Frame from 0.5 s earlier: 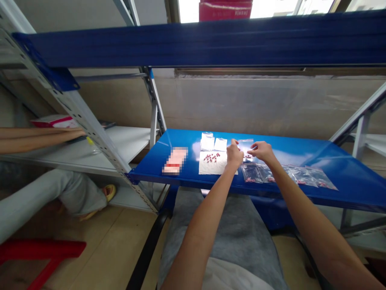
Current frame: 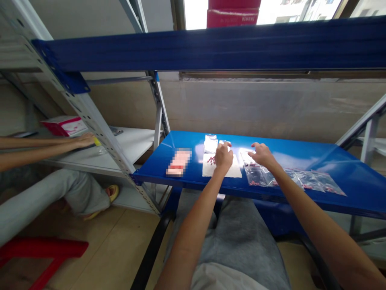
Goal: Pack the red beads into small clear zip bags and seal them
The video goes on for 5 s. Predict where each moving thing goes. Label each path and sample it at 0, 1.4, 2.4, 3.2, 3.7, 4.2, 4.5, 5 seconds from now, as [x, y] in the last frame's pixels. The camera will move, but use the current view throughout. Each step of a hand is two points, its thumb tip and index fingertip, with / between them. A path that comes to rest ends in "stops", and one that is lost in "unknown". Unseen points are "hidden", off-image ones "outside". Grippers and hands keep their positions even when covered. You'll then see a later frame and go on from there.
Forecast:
small clear zip bag: [224, 146] [215, 165] [214, 165] [212, 167] [209, 169] stops
left hand: [228, 150]/[230, 146] [212, 161]/[212, 162] [220, 169]/[215, 155] [219, 170]/[212, 161] [214, 172]/[208, 161] stops
right hand: [247, 152]/[249, 147] [221, 162]/[225, 156] [215, 162]/[218, 169] [223, 161]/[222, 162] [221, 162]/[220, 163] [219, 160]/[219, 162] [211, 166]/[212, 170] [222, 159]/[221, 159]

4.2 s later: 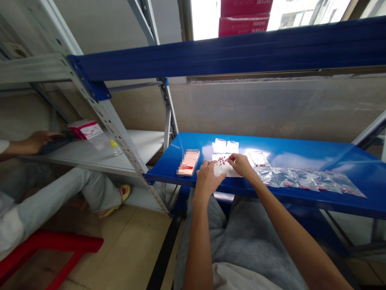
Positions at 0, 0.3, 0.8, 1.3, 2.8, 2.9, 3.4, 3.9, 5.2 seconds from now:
right hand: [228, 160]/[228, 163] [221, 165]/[222, 170] [231, 159]/[230, 159] [224, 160]/[224, 163] [223, 161]/[223, 164] [222, 162]/[221, 166] [226, 160]/[224, 161] [222, 160]/[220, 162] [221, 159]/[220, 161]

